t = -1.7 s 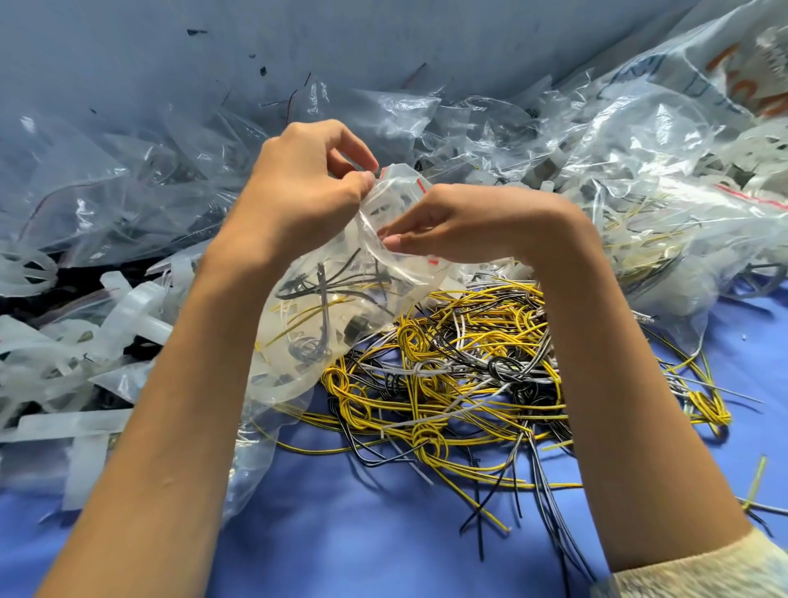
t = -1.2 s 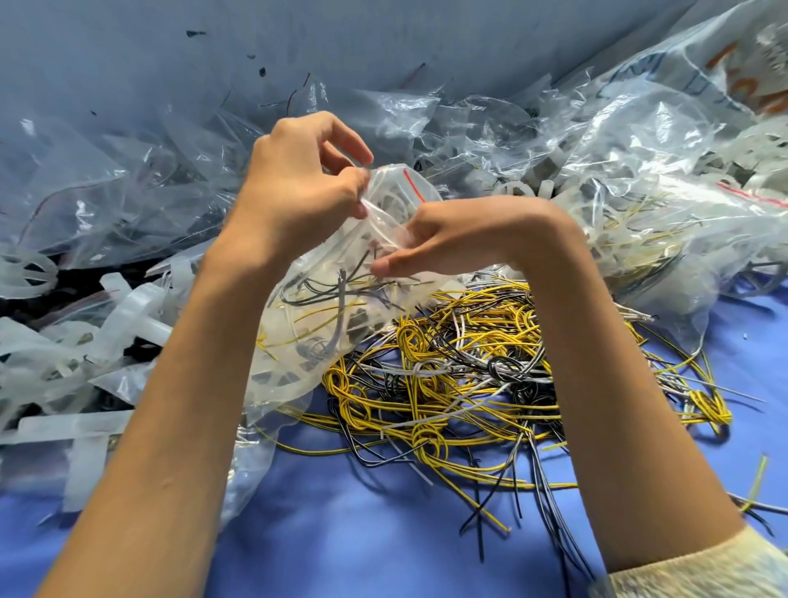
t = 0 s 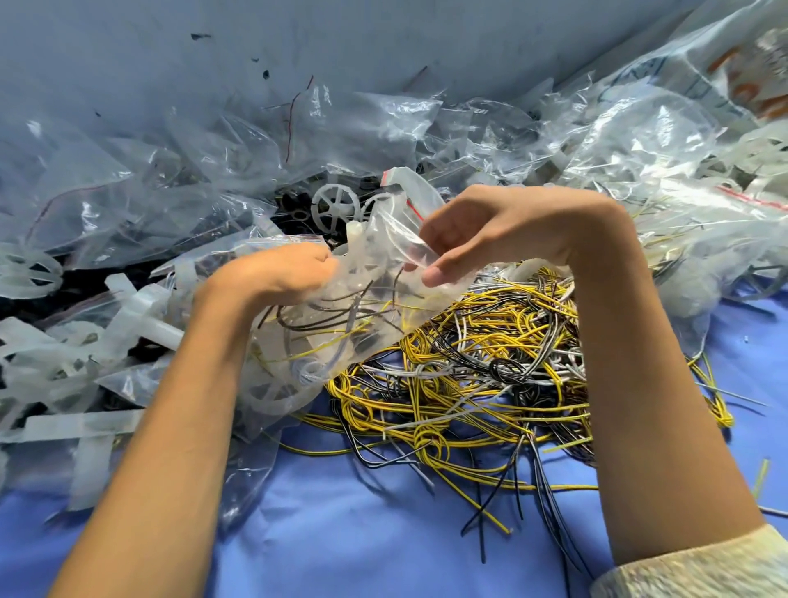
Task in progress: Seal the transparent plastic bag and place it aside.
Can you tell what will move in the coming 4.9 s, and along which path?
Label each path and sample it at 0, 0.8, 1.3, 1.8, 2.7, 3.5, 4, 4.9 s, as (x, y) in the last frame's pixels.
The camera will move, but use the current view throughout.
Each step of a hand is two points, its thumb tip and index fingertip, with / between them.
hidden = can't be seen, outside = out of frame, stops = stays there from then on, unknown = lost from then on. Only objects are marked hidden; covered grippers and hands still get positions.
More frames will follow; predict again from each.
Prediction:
clear zip bag with cables and white parts: (339, 314) (385, 330) (390, 318) (387, 326) (383, 329) (384, 367) (395, 357) (392, 349)
knotted black cable: (326, 314) (391, 354) (394, 361) (392, 363) (386, 366) (393, 367) (397, 373) (397, 380)
small zip bag of metal hardware: (412, 197) hidden hidden hidden hidden (446, 195) (460, 163) (376, 111)
left hand: (346, 272)/(325, 293) (359, 270)/(332, 280) (335, 170)/(343, 164) (321, 175)/(324, 173) (334, 175)/(330, 187) (360, 272)/(337, 292) (400, 238)/(402, 256) (417, 216)/(410, 236)
right hand: (414, 280)/(431, 284) (429, 184)/(438, 204) (439, 171)/(471, 196) (461, 197)/(462, 218) (458, 189)/(461, 204) (444, 265)/(437, 250) (465, 181)/(468, 171) (415, 182)/(416, 117)

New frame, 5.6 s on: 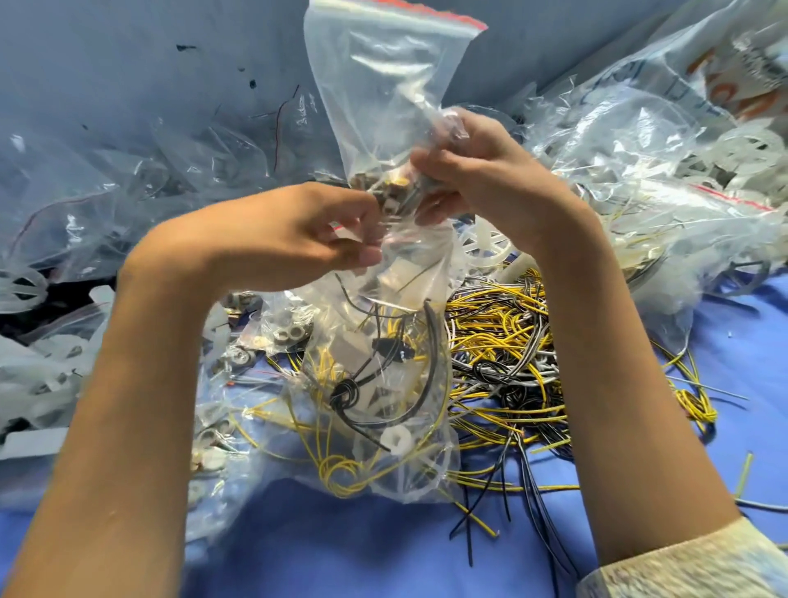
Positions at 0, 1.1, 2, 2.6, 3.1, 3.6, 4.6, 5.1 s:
clear zip bag with cables and white parts: (379, 364) (383, 355) (386, 359) (374, 314) (381, 348) stops
knotted black cable: (384, 388) (375, 401) (369, 421) (376, 389) (379, 402) (382, 411) (379, 410) (376, 407)
small zip bag of metal hardware: (388, 111) (394, 250) (376, 316) (354, 277) (372, 311) (362, 319) (357, 311) (359, 302)
left hand: (392, 256)/(379, 259) (402, 170)/(391, 177) (385, 161)/(353, 197) (328, 133)/(307, 160) (359, 222)/(315, 249) (344, 216)/(324, 248) (301, 211)/(299, 239) (296, 206)/(292, 228)
right hand: (411, 158)/(408, 147) (381, 218)/(389, 251) (407, 200)/(438, 209) (417, 157)/(434, 175) (410, 205)/(441, 219) (412, 195)/(438, 213) (462, 217)/(459, 242) (463, 219)/(460, 229)

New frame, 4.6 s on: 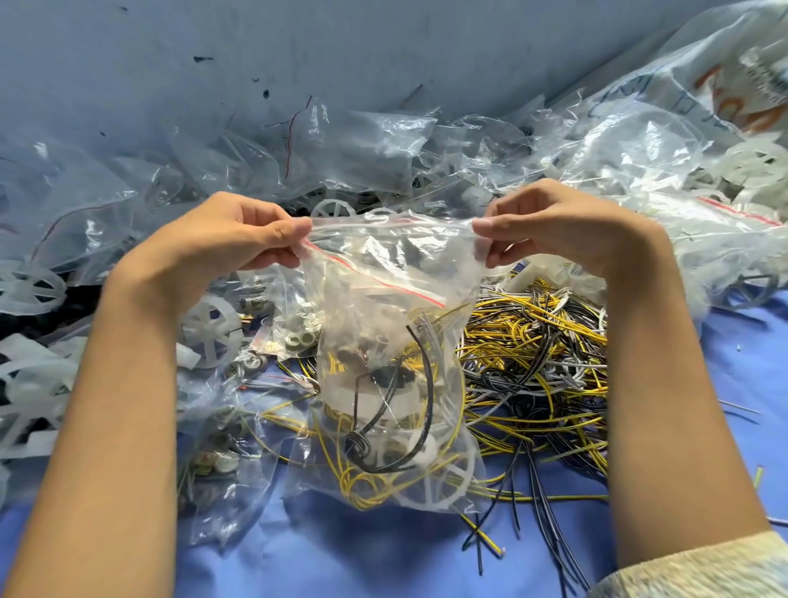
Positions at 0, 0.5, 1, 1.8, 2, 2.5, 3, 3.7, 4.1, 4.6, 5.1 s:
left hand: (317, 221)/(314, 247) (311, 215)/(307, 236) (312, 227)/(311, 240) (325, 233)/(320, 238) (335, 228)/(331, 234) (346, 231)/(340, 232) (353, 235)/(347, 242) (361, 232)/(361, 240) (376, 238)/(376, 240) (382, 236)/(381, 239) (378, 233)/(381, 234)
right hand: (474, 228)/(469, 252) (475, 230)/(471, 240) (454, 224)/(452, 236) (438, 227)/(437, 236) (429, 225)/(431, 238) (430, 227)/(428, 240) (414, 236)/(415, 250) (400, 241)/(407, 255) (396, 242)/(396, 254) (392, 244)/(397, 256) (396, 237)/(394, 247)

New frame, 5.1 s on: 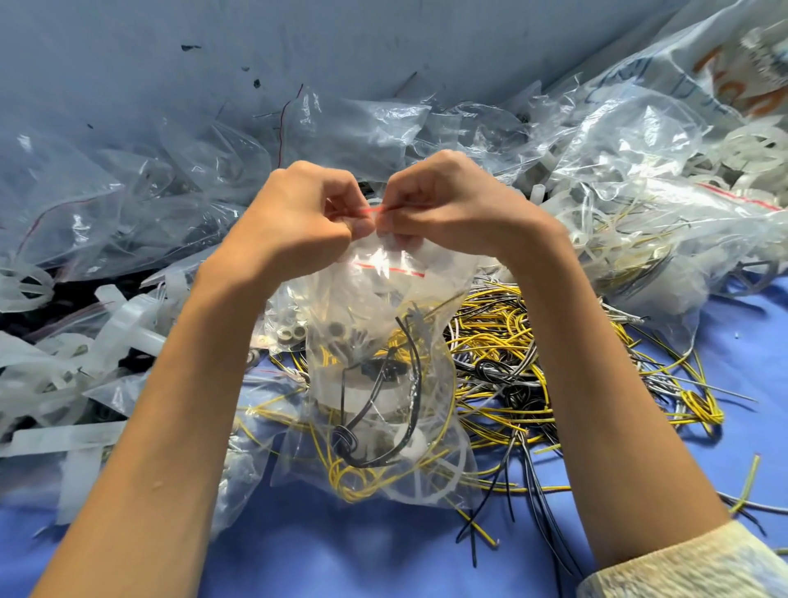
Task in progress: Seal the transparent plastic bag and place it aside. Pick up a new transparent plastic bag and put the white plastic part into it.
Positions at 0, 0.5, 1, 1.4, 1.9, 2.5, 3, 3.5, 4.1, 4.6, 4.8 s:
clear zip bag with cables and white parts: (380, 358) (384, 314) (397, 199) (407, 217) (591, 176) (560, 164) stops
knotted black cable: (378, 409) (374, 365) (433, 276) (412, 246) hidden hidden hidden hidden hidden hidden hidden
small zip bag of metal hardware: (367, 308) (376, 273) (382, 149) (369, 161) hidden hidden hidden hidden hidden hidden hidden
empty clear zip bag: hidden hidden hidden hidden (182, 225) (182, 225) (182, 214) (184, 212) (181, 223) (353, 226) (370, 233)
left hand: (369, 223)/(371, 223) (380, 194)/(348, 190) (399, 228)/(394, 234) (373, 173)/(378, 204) (240, 220)/(221, 219) (237, 257)/(234, 241) (222, 247)/(231, 236) (222, 238)/(208, 227) (205, 223)/(196, 228) (344, 246)/(342, 236) (342, 238)/(344, 232)
right hand: (386, 227)/(384, 237) (398, 189)/(410, 214) (467, 53)/(430, 89) (409, 182)/(416, 176) (592, 165)/(668, 132) (486, 206)/(504, 206) (461, 232)/(476, 208) (462, 225)/(471, 207) (456, 223)/(457, 206) (407, 212)/(408, 110) (418, 195)/(421, 196)

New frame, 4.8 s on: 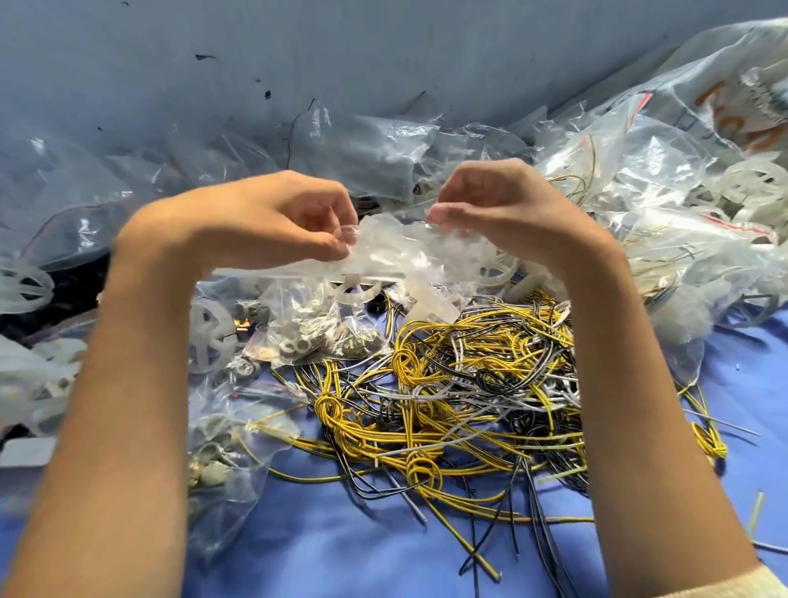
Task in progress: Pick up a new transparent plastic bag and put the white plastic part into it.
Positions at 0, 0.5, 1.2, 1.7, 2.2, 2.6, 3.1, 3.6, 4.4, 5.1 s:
empty clear zip bag: (382, 253) (369, 324) (431, 452) (392, 438) (404, 425) (382, 379) (366, 267) (296, 176) (350, 232) (352, 214)
white plastic wheel part with tabs: (455, 267) (455, 267) (455, 267) (455, 267) (450, 297) (443, 301) (459, 281) (459, 265) (408, 287) (370, 293)
left hand: (353, 256)/(356, 251) (331, 313)/(337, 300) (415, 412)/(463, 382) (340, 346)/(320, 328) (353, 308)/(334, 311) (327, 287)/(312, 298) (259, 212)/(271, 212) (338, 217)/(328, 224) (405, 267)/(431, 255) (354, 175)/(410, 228)
right hand: (430, 217)/(433, 217) (395, 278)/(387, 242) (404, 302)/(395, 269) (419, 319)/(405, 267) (439, 320)/(435, 265) (438, 314)/(438, 270) (445, 292)/(456, 250) (445, 268)/(464, 228) (416, 272)/(390, 219) (354, 312)/(341, 259)

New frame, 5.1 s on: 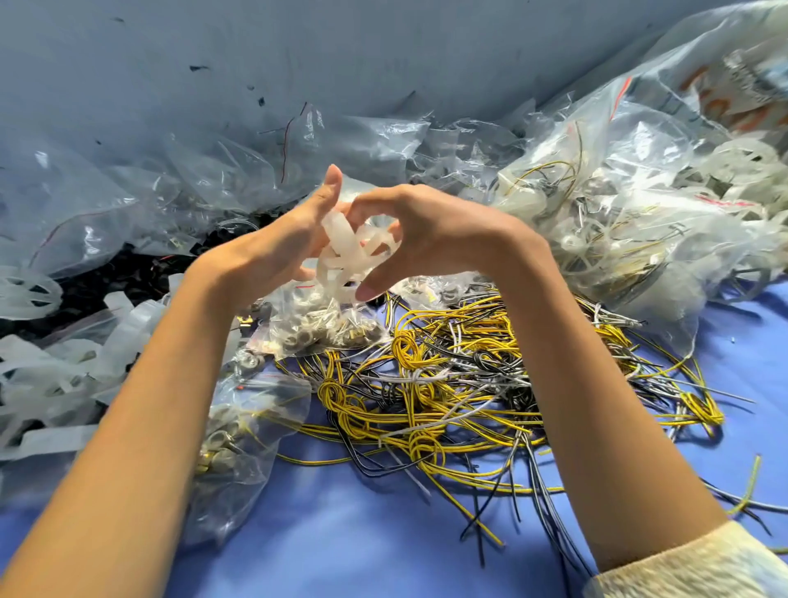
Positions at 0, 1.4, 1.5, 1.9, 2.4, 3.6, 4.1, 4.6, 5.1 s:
empty clear zip bag: (345, 203) (344, 224) (343, 225) (342, 211) (390, 220) (349, 210) (324, 209) (299, 208) (341, 197)
white plastic wheel part with tabs: (357, 253) (381, 282) (380, 281) (379, 251) (394, 239) (351, 232) (321, 229) (296, 231) (338, 223)
left hand: (345, 165)/(401, 216) (380, 302)/(371, 289) (382, 300)/(363, 271) (376, 258)/(357, 233) (376, 221)/(370, 204) (291, 206)/(312, 149) (278, 221)/(284, 164) (253, 217)/(254, 162) (288, 220)/(293, 168)
right hand: (351, 297)/(336, 247) (395, 289)/(402, 300) (390, 280)/(402, 293) (384, 220)/(392, 234) (419, 193)/(427, 212) (398, 229)/(383, 244) (355, 254)/(361, 252) (317, 248)/(328, 226) (382, 239)/(407, 237)

